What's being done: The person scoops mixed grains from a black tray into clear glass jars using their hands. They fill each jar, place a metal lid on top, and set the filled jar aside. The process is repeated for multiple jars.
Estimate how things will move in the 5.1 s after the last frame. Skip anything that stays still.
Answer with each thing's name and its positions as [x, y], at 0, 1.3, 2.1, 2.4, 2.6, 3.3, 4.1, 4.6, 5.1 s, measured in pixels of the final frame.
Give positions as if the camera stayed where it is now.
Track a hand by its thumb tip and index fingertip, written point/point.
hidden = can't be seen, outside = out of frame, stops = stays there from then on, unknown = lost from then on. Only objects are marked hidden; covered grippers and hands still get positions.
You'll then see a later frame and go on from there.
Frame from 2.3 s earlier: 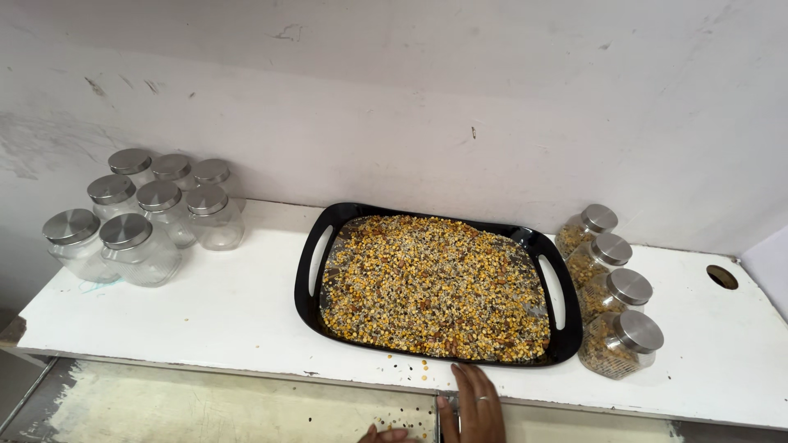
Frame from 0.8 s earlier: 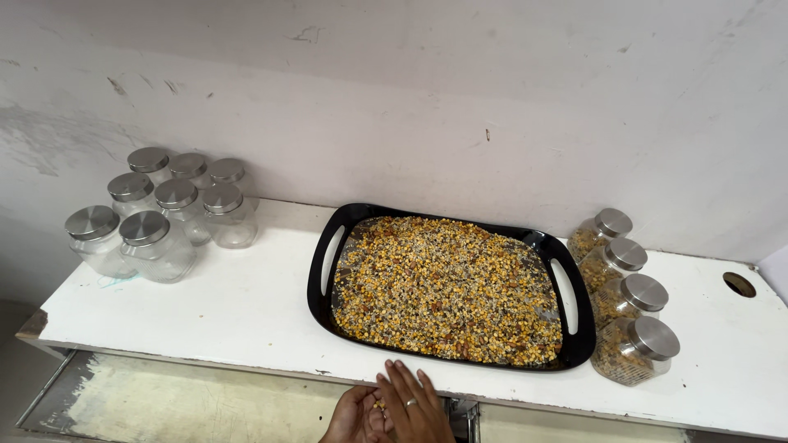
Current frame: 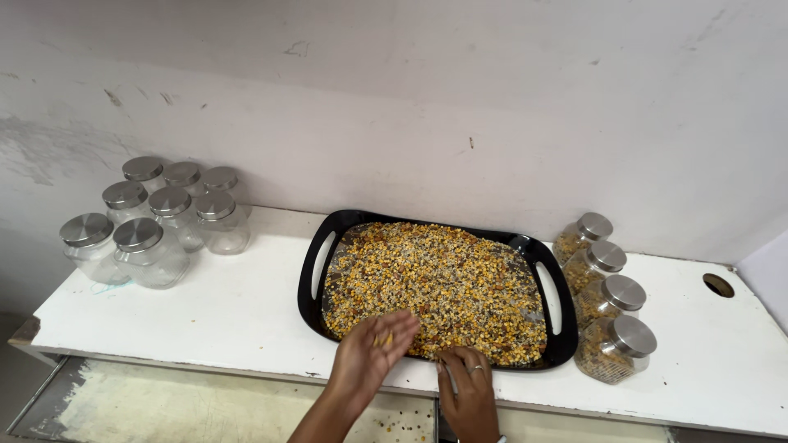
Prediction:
left hand: [372, 316]/[405, 315] [371, 353]/[399, 352] [399, 388]/[427, 394] [395, 384]/[422, 391] [393, 385]/[415, 390] [373, 389]/[392, 388] [372, 394]/[395, 395] [446, 294]/[405, 257] [415, 289]/[391, 249]
right hand: [440, 366]/[442, 352] [400, 321]/[412, 269] [421, 414]/[431, 378] [412, 417]/[429, 375] [402, 418]/[409, 381] [381, 405]/[381, 377] [365, 432]/[364, 402] [436, 376]/[436, 357] [432, 371]/[433, 360]

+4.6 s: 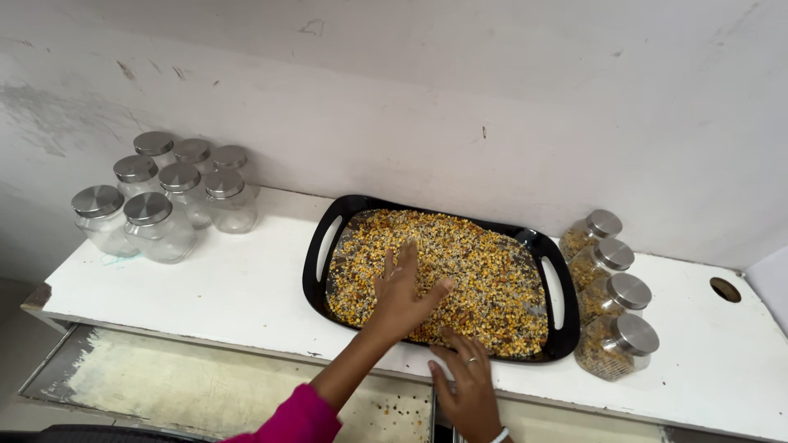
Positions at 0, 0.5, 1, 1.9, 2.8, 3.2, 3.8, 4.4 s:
clear glass jar: [232, 206] [232, 206] [232, 206] [226, 203] [306, 191] [412, 254] [437, 279] [464, 293]
round metal jar lid: [224, 183] [224, 183] [224, 183] [215, 180] [294, 170] [402, 231] [431, 260] [463, 287]
left hand: [450, 283]/[410, 244] [418, 277]/[396, 235] [272, 209]/[236, 176] [246, 195]/[214, 169] [318, 190]/[295, 152] [421, 249]/[401, 202] [446, 287]/[432, 229] [454, 321]/[467, 253]
right hand: [435, 363]/[436, 345] [431, 358]/[432, 347] [427, 351]/[430, 344] [420, 354]/[422, 343] [416, 363]/[416, 354] [416, 368]/[417, 360] [442, 356]/[438, 345] [449, 307]/[457, 274]

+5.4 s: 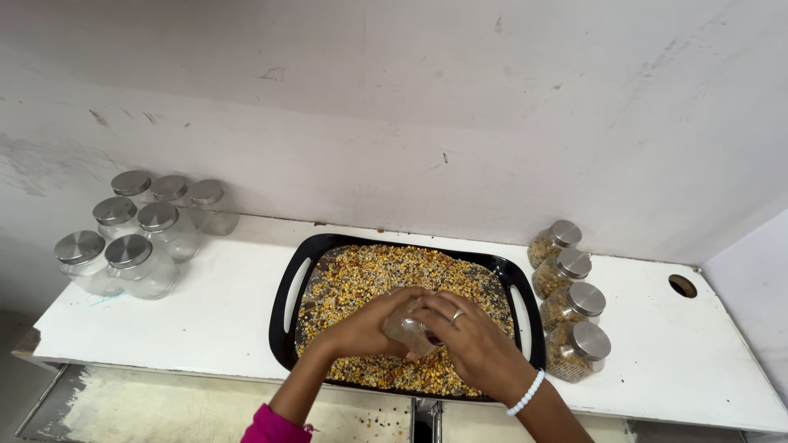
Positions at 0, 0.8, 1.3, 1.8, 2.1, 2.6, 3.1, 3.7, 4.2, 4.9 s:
clear glass jar: [409, 327] [392, 294] [383, 292] [350, 283] [352, 286] [384, 299] [409, 307] stops
round metal jar lid: [436, 322] [645, 356] [618, 351] stops
left hand: [414, 363]/[433, 294] [408, 318]/[378, 263] [400, 314]/[369, 263] [370, 295]/[331, 254] [373, 301]/[331, 260] [402, 321]/[363, 267] [416, 336]/[396, 282] stops
right hand: [453, 335]/[421, 315] [626, 346]/[660, 361] [606, 344]/[637, 340] [358, 324]/[373, 292] [377, 302]/[385, 301] [442, 269]/[433, 278] [465, 262]/[455, 277] [444, 234]/[436, 260] [437, 234]/[431, 263] [430, 237]/[427, 268]

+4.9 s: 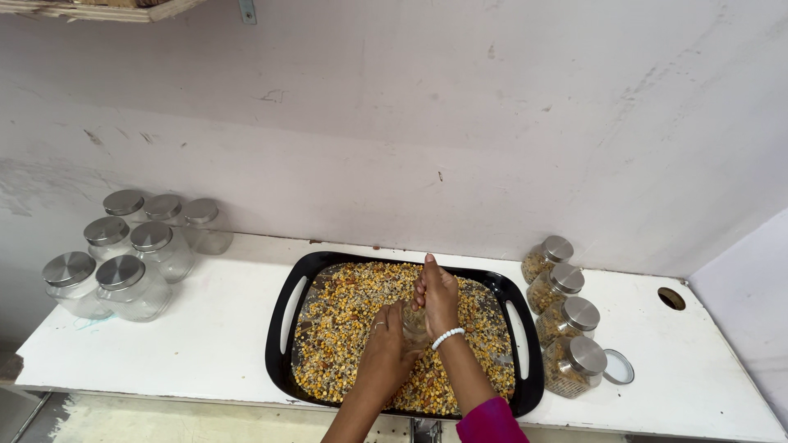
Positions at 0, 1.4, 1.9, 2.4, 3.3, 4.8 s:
right hand: [429, 255]/[427, 286] [431, 261]/[432, 292] [441, 297]/[430, 316] [427, 349]/[428, 335] [461, 302]/[455, 310] [438, 258]/[430, 289]

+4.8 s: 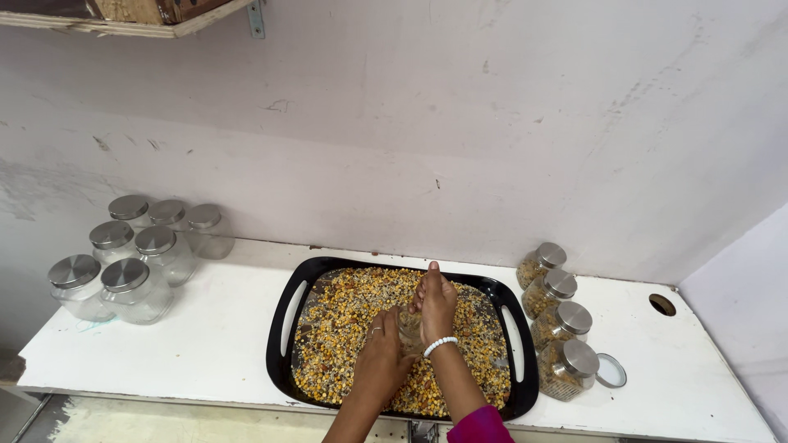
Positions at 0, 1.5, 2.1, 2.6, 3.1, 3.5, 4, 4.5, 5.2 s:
left hand: [414, 360]/[393, 307] [416, 353]/[403, 307] [410, 356]/[409, 311] [413, 349]/[404, 306] [426, 347]/[400, 304] stops
right hand: [435, 262]/[427, 292] [438, 276]/[431, 300] [442, 280]/[437, 303] [428, 269]/[424, 293] [461, 269]/[457, 296] [435, 341]/[435, 327] [431, 354]/[426, 338] [433, 315]/[439, 339] [457, 304]/[445, 315]

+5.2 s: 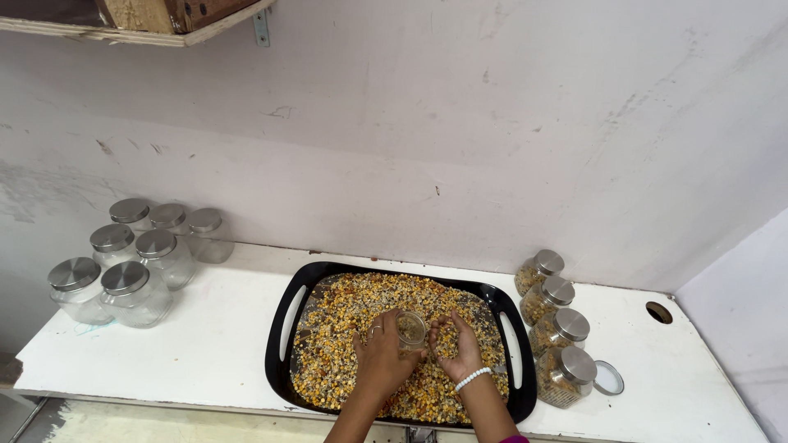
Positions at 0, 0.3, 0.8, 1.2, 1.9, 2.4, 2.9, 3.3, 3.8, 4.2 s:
right hand: [455, 309]/[443, 320] [455, 301]/[447, 320] [438, 261]/[429, 289] [431, 263]/[423, 292] [427, 264]/[421, 295] [425, 264]/[421, 295] [426, 266]/[418, 295] [424, 266]/[416, 295] [422, 268]/[416, 294] [415, 271]/[412, 298]

